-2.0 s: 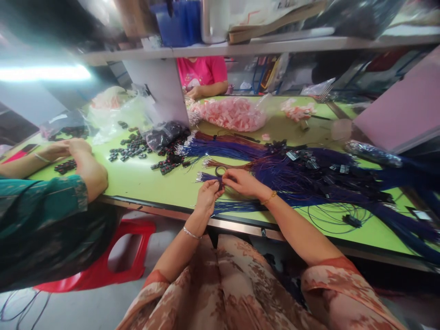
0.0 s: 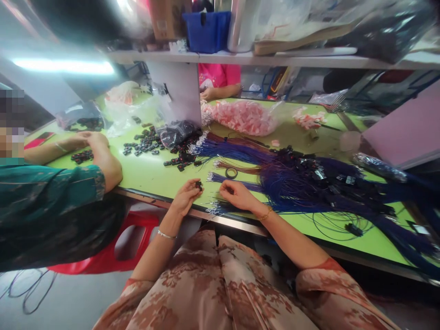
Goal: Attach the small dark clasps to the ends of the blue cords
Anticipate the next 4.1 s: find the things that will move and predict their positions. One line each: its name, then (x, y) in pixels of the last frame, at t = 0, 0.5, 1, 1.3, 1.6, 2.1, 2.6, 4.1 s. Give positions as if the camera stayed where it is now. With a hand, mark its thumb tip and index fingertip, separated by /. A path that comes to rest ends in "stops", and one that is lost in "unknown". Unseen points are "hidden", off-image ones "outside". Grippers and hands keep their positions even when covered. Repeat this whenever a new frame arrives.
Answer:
small dark clasp: (199, 185) (214, 191) (216, 189) (215, 189) (215, 191) (215, 194) (215, 193) (219, 189)
left hand: (200, 189)/(199, 180) (214, 191)/(215, 185) (216, 190)/(216, 185) (217, 191)/(214, 186) (217, 191)/(214, 189) (217, 192)/(213, 190) (217, 192)/(214, 190) (220, 190)/(217, 186)
right hand: (223, 194)/(224, 196) (223, 192)/(224, 195) (221, 192)/(225, 197) (221, 194)/(224, 197) (222, 195)/(221, 198) (223, 173)/(224, 176) (225, 176)/(223, 174) (223, 190)/(225, 196)

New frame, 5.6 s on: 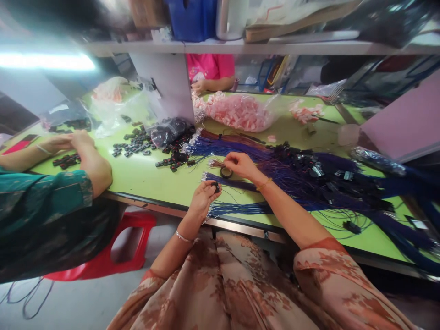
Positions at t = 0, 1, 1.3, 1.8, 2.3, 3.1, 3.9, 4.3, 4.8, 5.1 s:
small dark clasp: (216, 187) (225, 182) (225, 183) (266, 167) hidden hidden hidden hidden hidden hidden
small dark clasp: hidden hidden hidden hidden hidden (199, 179) (201, 186) (212, 191) stops
left hand: (217, 186)/(214, 184) (225, 181)/(221, 179) (226, 181)/(221, 180) (211, 172)/(211, 168) (190, 165)/(189, 164) (199, 180)/(196, 175) (202, 186)/(198, 181) (211, 192)/(211, 186) (213, 194)/(211, 187) (215, 194)/(211, 189)
right hand: (226, 164)/(225, 166) (229, 181)/(231, 184) (229, 182)/(230, 186) (259, 167)/(259, 161) (294, 162)/(299, 157) (224, 204)/(224, 205) (221, 192)/(221, 194) (219, 194)/(222, 197) (218, 196)/(222, 198) (219, 197)/(219, 200)

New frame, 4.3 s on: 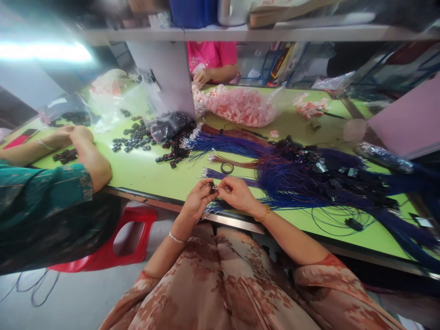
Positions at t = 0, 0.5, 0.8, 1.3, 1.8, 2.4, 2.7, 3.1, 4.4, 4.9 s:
right hand: (220, 190)/(222, 193) (219, 191)/(222, 194) (219, 192)/(219, 196) (230, 175)/(230, 177) (233, 178)/(231, 177) (215, 180)/(216, 183) (222, 188)/(223, 188) (221, 188)/(223, 192) (223, 182)/(223, 186) (234, 158)/(234, 159)

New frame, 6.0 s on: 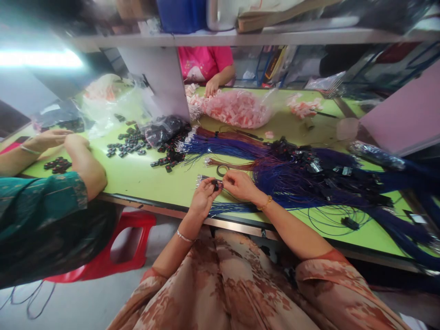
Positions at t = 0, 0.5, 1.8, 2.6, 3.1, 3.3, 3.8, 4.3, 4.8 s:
small dark clasp: (216, 184) (218, 184) (301, 159) hidden hidden hidden hidden hidden hidden
small dark clasp: hidden hidden hidden (180, 174) (197, 185) (201, 188) (208, 194) stops
left hand: (215, 185)/(213, 180) (220, 186)/(214, 180) (169, 172)/(169, 171) (183, 179)/(180, 171) (197, 189)/(197, 180) (202, 192)/(202, 183) (207, 193)/(210, 186) (208, 194)/(210, 187) (211, 194)/(210, 188)
right hand: (224, 182)/(227, 187) (224, 182)/(227, 187) (296, 163)/(306, 158) (225, 203)/(226, 205) (222, 197)/(222, 200) (216, 195)/(216, 198) stops

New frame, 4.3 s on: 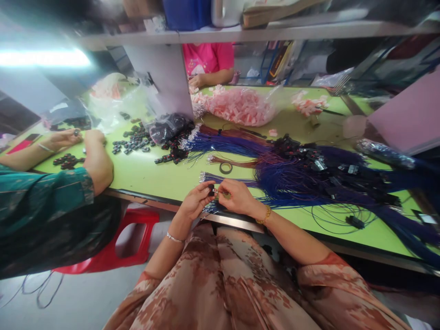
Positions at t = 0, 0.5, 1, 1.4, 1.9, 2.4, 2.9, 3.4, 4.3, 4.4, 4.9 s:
small dark clasp: (211, 190) (212, 189) (210, 192) (210, 191) (212, 188) (214, 189) (215, 190) (215, 189) (217, 188) (217, 187) (218, 183)
left hand: (211, 190)/(213, 184) (214, 191)/(213, 185) (213, 193)/(211, 187) (213, 192)/(211, 186) (214, 189)/(211, 184) (214, 188)/(213, 183) (214, 188)/(215, 183) (215, 188)/(214, 183) (216, 186)/(215, 182) (216, 186)/(216, 182) (218, 182)/(216, 178)
right hand: (221, 195)/(222, 197) (219, 194)/(219, 197) (225, 180)/(224, 181) (228, 177)/(227, 178) (213, 181)/(214, 183) (223, 189)/(224, 190) (223, 191)/(222, 192) (221, 192)/(221, 193) (235, 160)/(235, 158) (234, 157)/(234, 156) (228, 172)/(228, 175)

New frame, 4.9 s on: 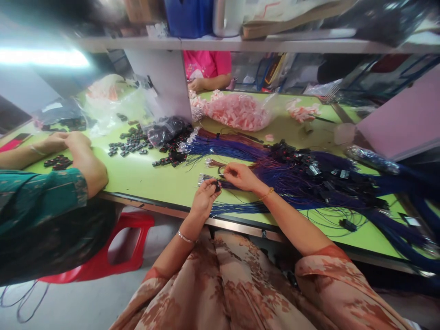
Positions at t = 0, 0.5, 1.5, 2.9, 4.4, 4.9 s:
small dark clasp: hidden hidden hidden (162, 174) (204, 189) (207, 189)
left hand: (217, 185)/(215, 181) (221, 183)/(218, 178) (226, 182)/(222, 178) (167, 177)/(164, 172) (205, 188)/(205, 179) (207, 190)/(208, 182)
right hand: (226, 176)/(227, 178) (227, 181)/(231, 184) (228, 185)/(227, 184) (217, 198)/(218, 199) (215, 191)/(216, 192) (214, 193)/(217, 195)

